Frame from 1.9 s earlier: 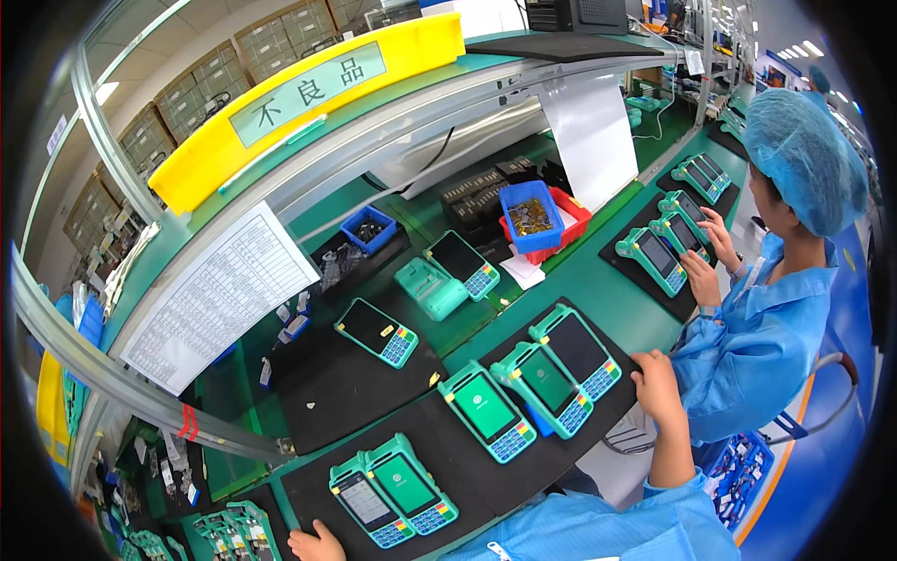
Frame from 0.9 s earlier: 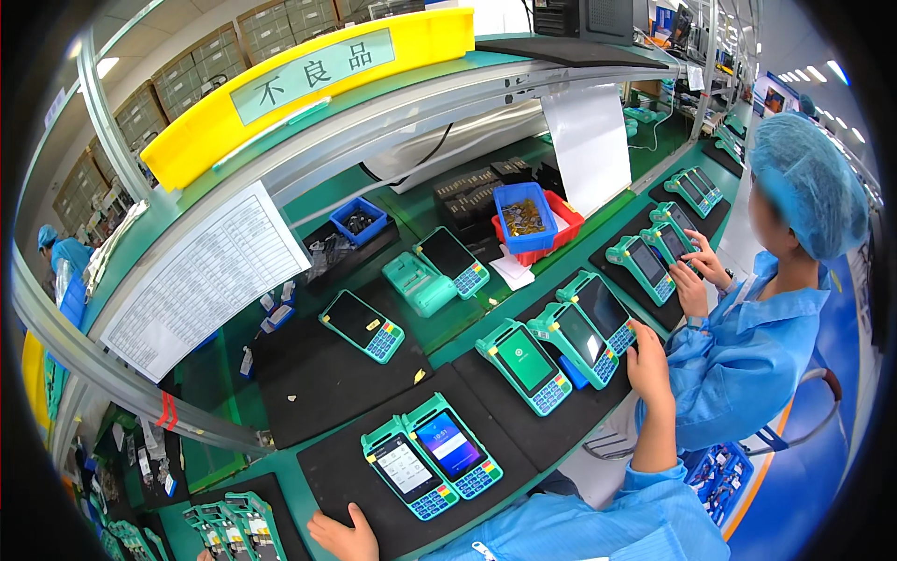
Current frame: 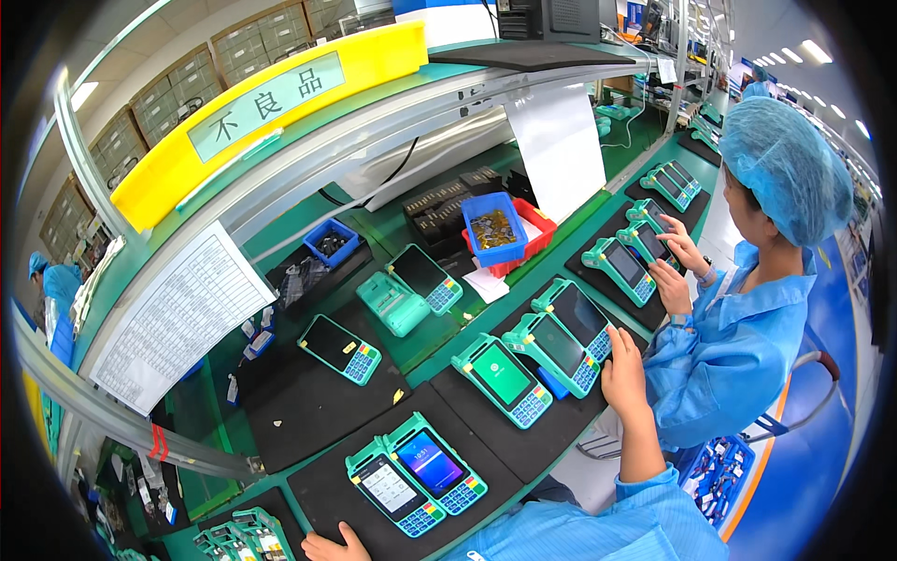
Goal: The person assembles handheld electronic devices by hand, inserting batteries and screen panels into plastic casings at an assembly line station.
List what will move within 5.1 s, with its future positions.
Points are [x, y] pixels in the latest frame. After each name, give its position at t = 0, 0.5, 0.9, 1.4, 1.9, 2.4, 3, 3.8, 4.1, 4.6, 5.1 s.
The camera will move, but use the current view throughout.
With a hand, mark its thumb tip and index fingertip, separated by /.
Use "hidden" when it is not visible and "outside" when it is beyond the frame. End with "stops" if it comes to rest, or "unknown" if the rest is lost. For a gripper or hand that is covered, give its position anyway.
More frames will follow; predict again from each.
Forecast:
left hand: [345, 526]/[318, 538] [346, 527]/[323, 540] [346, 526]/[323, 540] [348, 526]/[324, 540] [371, 529]/[330, 521] [436, 526]/[358, 503] [431, 523]/[377, 501] outside outside stops
right hand: [615, 365]/[614, 330] [610, 362]/[615, 334] [578, 389]/[605, 348] [559, 401]/[592, 354] [492, 491]/[487, 453] [470, 501]/[462, 445] [512, 463]/[508, 442] outside outside outside outside

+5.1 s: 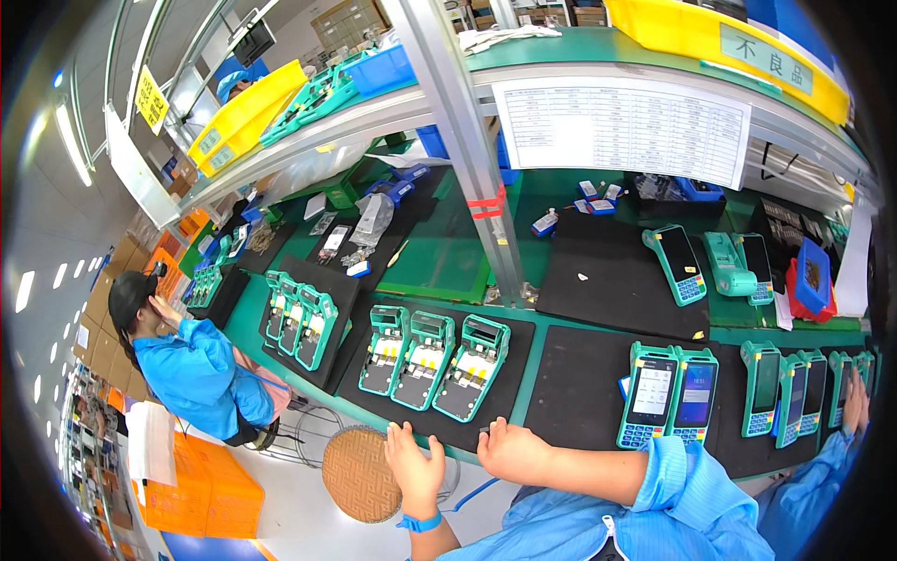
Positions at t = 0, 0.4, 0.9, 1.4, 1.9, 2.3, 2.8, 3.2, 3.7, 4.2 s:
left hand: [433, 440]/[405, 427] [425, 441]/[400, 427] [355, 420]/[364, 420] [378, 418]/[363, 409] [492, 423]/[488, 407] [704, 560]/[730, 558] unknown
right hand: [495, 447]/[489, 433] [497, 452]/[498, 439] [495, 434]/[497, 420] [502, 473]/[494, 460] [617, 506]/[601, 496] [658, 553]/[662, 549] outside [793, 441]/[806, 432] [801, 419]/[804, 413] [801, 423]/[803, 418]

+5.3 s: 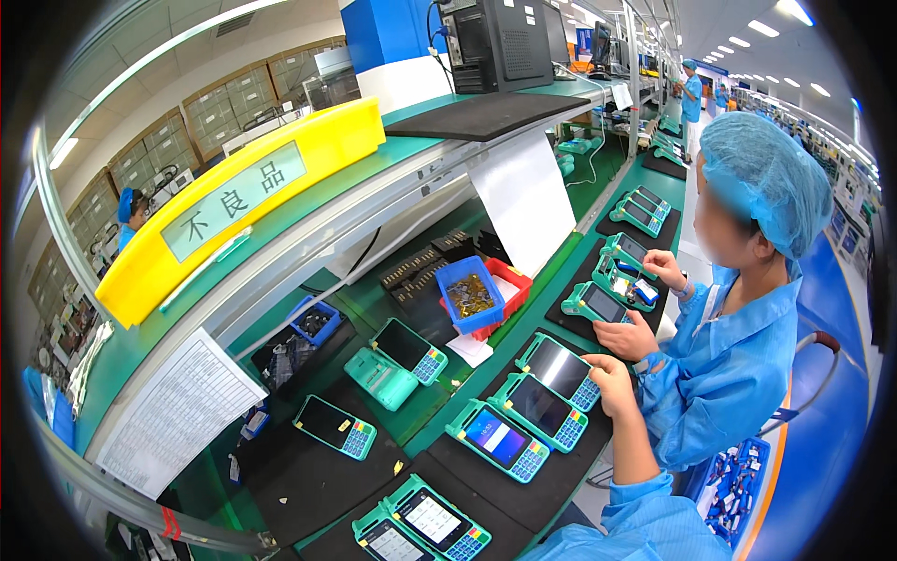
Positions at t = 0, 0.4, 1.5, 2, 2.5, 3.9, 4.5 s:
green handheld payment terminal: [561, 370] [560, 355] outside outside outside outside outside
right hand: [590, 375]/[582, 360] [589, 364]/[585, 342] outside outside outside outside outside

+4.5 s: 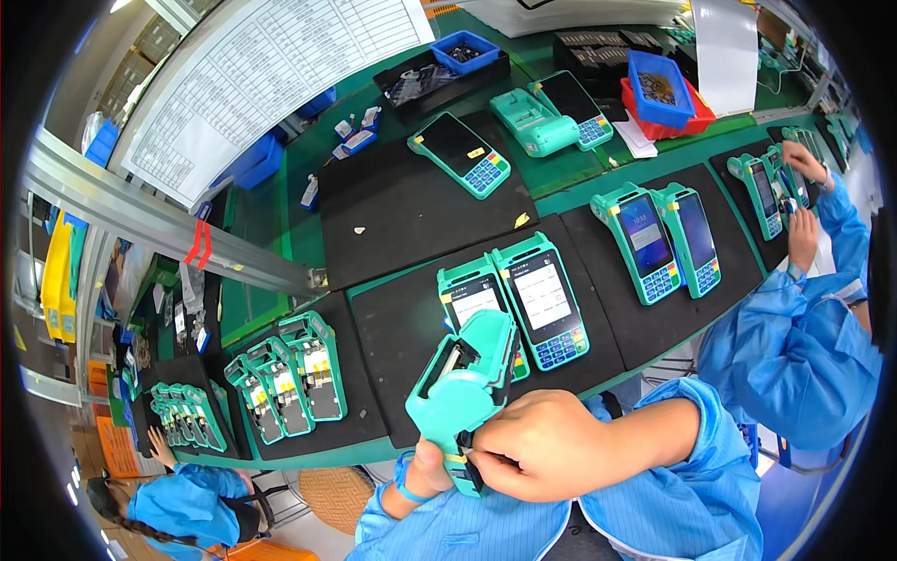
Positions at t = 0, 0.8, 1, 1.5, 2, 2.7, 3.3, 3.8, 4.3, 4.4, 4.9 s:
green handheld payment terminal: [462, 400] [492, 387] [472, 378] [452, 372] [457, 372] [459, 368] [432, 388] [390, 383] [397, 358] [398, 358] [407, 361]
left hand: [414, 451]/[479, 371] [441, 396]/[480, 345] [437, 378]/[444, 339] [435, 404]/[384, 358] [441, 412]/[388, 365] [442, 395]/[398, 352] [403, 418]/[374, 374] [355, 392]/[354, 373] [361, 376]/[373, 344] [362, 378]/[373, 344] [375, 387]/[376, 347]
right hand: [479, 466]/[505, 460] [505, 430]/[496, 436] [520, 393]/[484, 392] [509, 438]/[467, 369] [518, 437]/[474, 376] [510, 426]/[473, 372] [482, 442]/[450, 398] [424, 423]/[399, 383] [419, 393]/[404, 360] [421, 396]/[406, 362] [434, 409]/[417, 367]

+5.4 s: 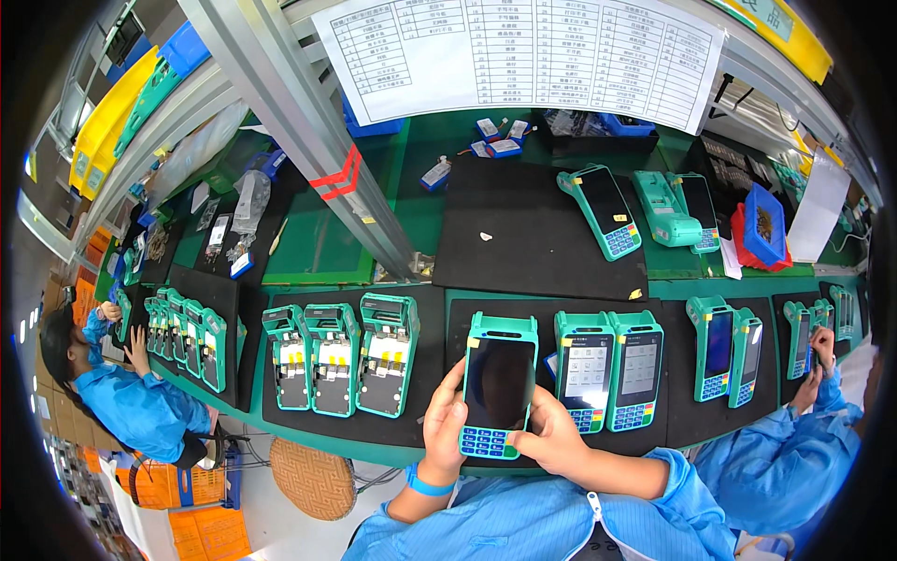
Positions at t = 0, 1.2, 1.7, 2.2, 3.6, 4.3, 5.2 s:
green handheld payment terminal: [498, 386] [497, 388] [495, 388] [496, 388] [493, 386] [542, 445] [477, 362]
right hand: [508, 438]/[503, 391] [507, 440]/[501, 397] [505, 440]/[499, 392] [505, 440]/[499, 393] [501, 440]/[496, 398] [531, 488]/[519, 480] [555, 195]/[549, 202]

